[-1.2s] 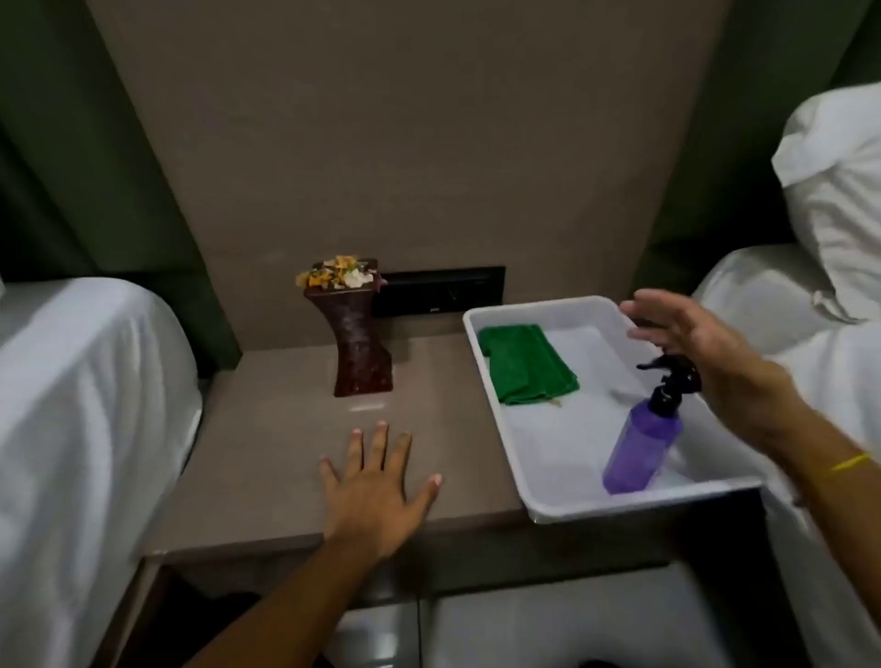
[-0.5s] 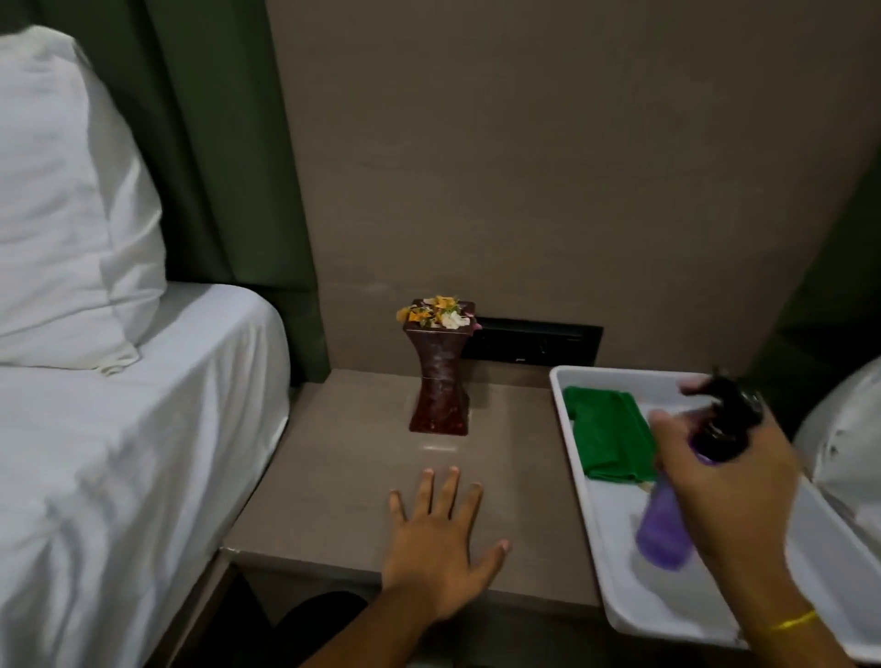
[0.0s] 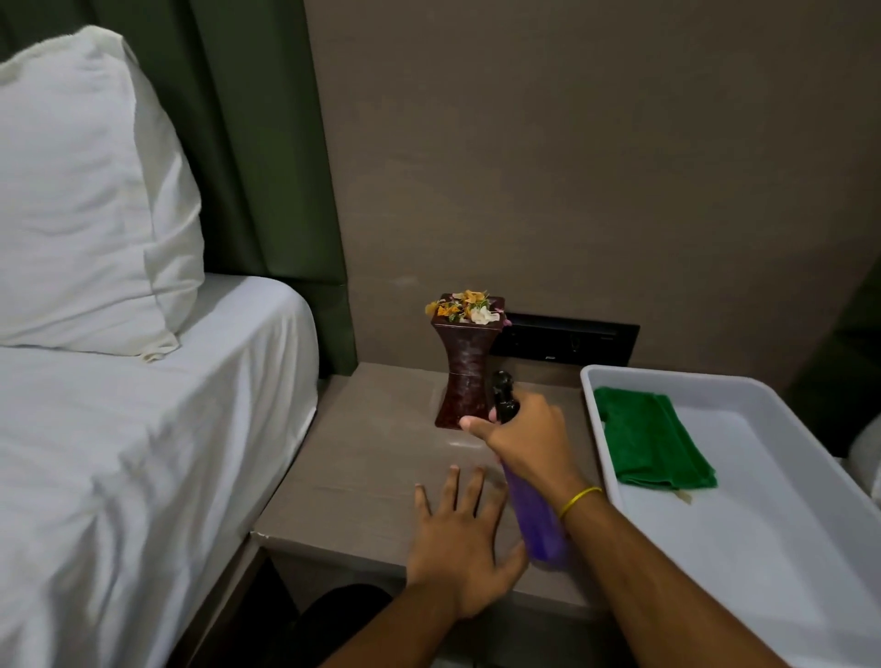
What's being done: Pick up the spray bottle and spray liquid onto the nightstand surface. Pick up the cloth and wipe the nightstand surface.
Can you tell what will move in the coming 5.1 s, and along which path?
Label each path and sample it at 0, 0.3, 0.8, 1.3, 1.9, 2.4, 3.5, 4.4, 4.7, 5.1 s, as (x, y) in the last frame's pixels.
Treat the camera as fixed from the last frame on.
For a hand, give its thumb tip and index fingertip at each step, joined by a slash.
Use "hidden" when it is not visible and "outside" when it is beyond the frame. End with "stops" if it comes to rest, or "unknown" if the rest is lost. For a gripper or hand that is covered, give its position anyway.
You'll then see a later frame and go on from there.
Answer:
purple spray bottle: (527, 493) (522, 479) (541, 489) (551, 525) (608, 476) (794, 571) (768, 532) stops
green cloth: (651, 439) (651, 439) (651, 439) (651, 439) (651, 439) (651, 439) (655, 424) (488, 354) (465, 358) (484, 415)
left hand: (532, 540)/(501, 476) (528, 541)/(502, 479) (526, 534)/(503, 472) (526, 537)/(500, 477) (526, 539)/(502, 478) (524, 539)/(503, 476) (506, 412)/(491, 399) (500, 307)/(505, 313) stops
right hand: (458, 419)/(488, 422) (459, 410)/(485, 412) (470, 412)/(494, 410) (480, 444)/(507, 444) (555, 378)/(574, 364) (780, 457)/(779, 450) (620, 438)/(635, 445) (483, 377)/(481, 368) (449, 387)/(442, 369) (468, 439)/(462, 438)

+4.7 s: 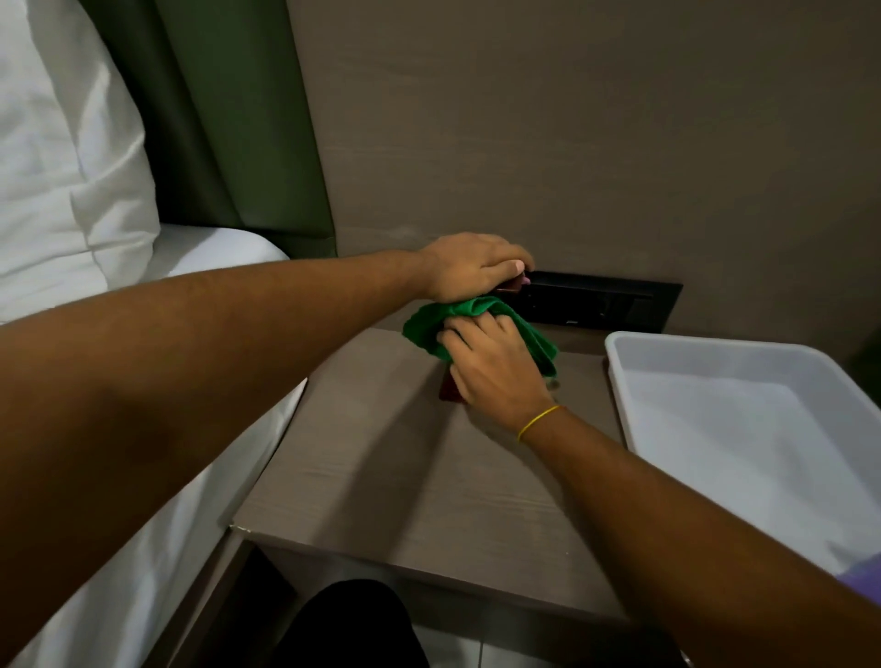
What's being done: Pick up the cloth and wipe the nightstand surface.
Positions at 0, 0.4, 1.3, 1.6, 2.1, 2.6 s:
green cloth: (475, 328) (496, 395) (495, 423) (707, 355) (681, 410) (675, 403)
left hand: (515, 263)/(523, 270) (515, 263)/(524, 270) (520, 259)/(524, 267) (516, 258)/(522, 267) (520, 258)/(525, 267) (533, 244)/(542, 247)
right hand: (456, 360)/(447, 339) (478, 419)/(470, 418) (523, 389)/(493, 383) (727, 326)/(726, 312) (633, 383)/(624, 386) (644, 369)/(659, 355)

